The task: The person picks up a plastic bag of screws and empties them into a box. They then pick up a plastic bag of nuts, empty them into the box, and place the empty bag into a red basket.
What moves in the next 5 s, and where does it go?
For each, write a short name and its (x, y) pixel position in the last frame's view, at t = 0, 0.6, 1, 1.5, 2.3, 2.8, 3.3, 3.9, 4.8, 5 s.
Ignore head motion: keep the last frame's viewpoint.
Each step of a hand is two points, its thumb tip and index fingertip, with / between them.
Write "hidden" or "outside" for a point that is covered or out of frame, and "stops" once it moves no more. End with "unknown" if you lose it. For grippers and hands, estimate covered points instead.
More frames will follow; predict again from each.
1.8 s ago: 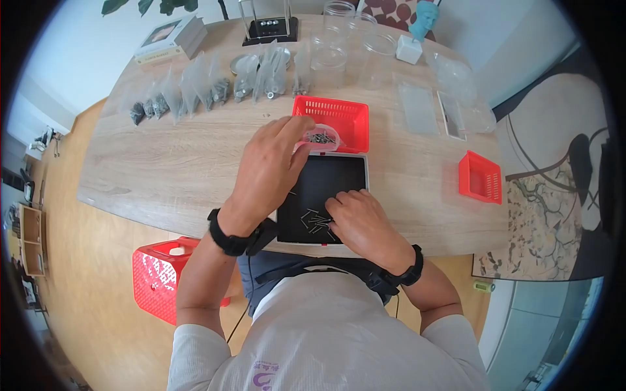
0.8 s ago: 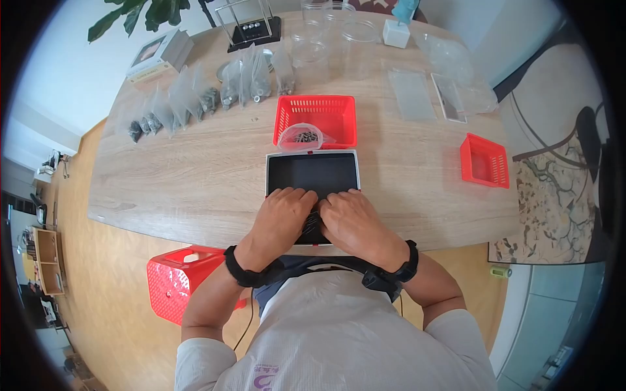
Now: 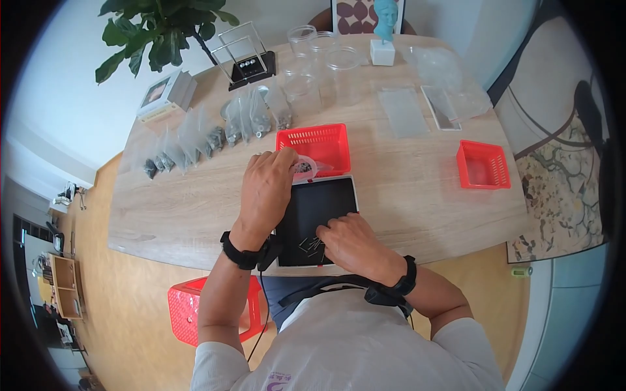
small metal screw: hidden (317, 216) (301, 166) hidden hidden hidden hidden hidden hidden hidden
left hand: (292, 167)/(291, 164) (310, 247)/(315, 240) (311, 244)/(316, 238) (312, 246)/(315, 238) (287, 189)/(282, 175) (312, 246)/(309, 236) (308, 240)/(305, 233) (294, 199)/(284, 192) (307, 242)/(309, 236) (308, 242)/(308, 237)
right hand: (330, 245)/(331, 239) (328, 218)/(331, 215) (305, 170)/(303, 160) (302, 159)/(301, 152) (331, 243)/(330, 229) (328, 244)/(331, 235) (324, 248)/(326, 238) (328, 246)/(328, 243) (330, 248)/(333, 242) (332, 248)/(333, 242)

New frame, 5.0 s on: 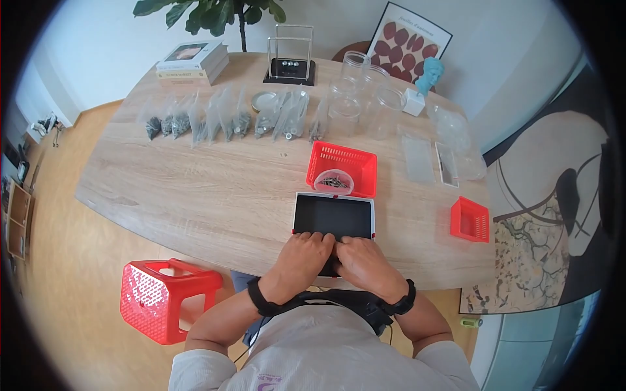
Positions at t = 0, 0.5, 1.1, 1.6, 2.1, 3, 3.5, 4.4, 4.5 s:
small metal screw: hidden hidden (347, 244) (344, 178) hidden hidden hidden hidden hidden
left hand: (320, 252)/(322, 248) (321, 252)/(324, 247) (319, 253)/(324, 246) (319, 254)/(323, 248) (321, 251)/(327, 248) (337, 178)/(337, 169) (320, 253)/(320, 249) (338, 181)/(335, 174) (334, 191)/(330, 184)
right hand: (339, 263)/(341, 258) (344, 258)/(346, 251) (349, 245)/(352, 240) (348, 179)/(351, 175) (355, 201)/(360, 195) (345, 261)/(340, 252) (345, 256)/(341, 246) (352, 239)/(350, 234) (355, 236)/(355, 232)

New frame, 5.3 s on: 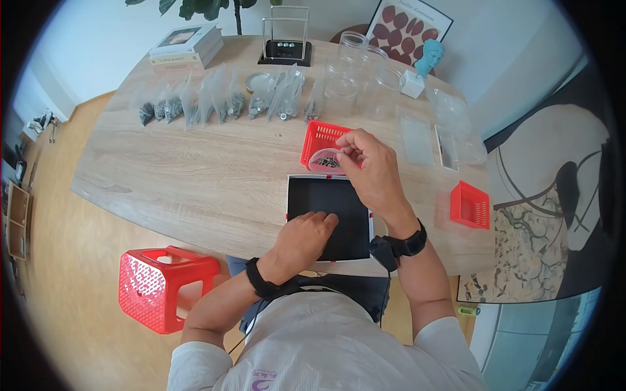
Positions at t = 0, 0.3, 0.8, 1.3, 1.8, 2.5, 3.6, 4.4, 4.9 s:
clear zip bag of screws: (327, 161) (327, 161) (327, 161) (327, 161) (341, 150) (334, 151) (341, 154) (341, 150) (346, 150)
left hand: (321, 232)/(325, 229) (321, 233)/(325, 228) (327, 199)/(326, 193) (325, 171)/(333, 143) (344, 134)/(339, 131) (327, 141)/(328, 131) (336, 138)/(342, 128) (336, 133)/(338, 122) (338, 133)/(340, 125)
right hand: (342, 155)/(343, 143) (340, 149)/(341, 142) (376, 170)/(376, 161) (385, 179)/(387, 172) (386, 179)/(388, 175) (347, 132)/(350, 132) (356, 142)/(357, 134) stops

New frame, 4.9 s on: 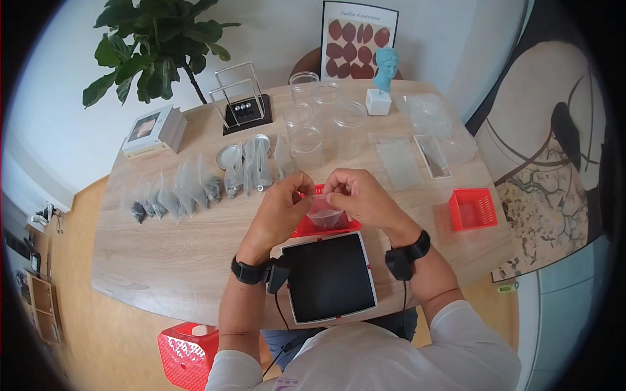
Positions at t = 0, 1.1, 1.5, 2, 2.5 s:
left hand: (310, 201)/(309, 191) (297, 197)/(297, 191) (290, 201)/(299, 199) (296, 203)/(294, 198) (295, 200)/(292, 193)

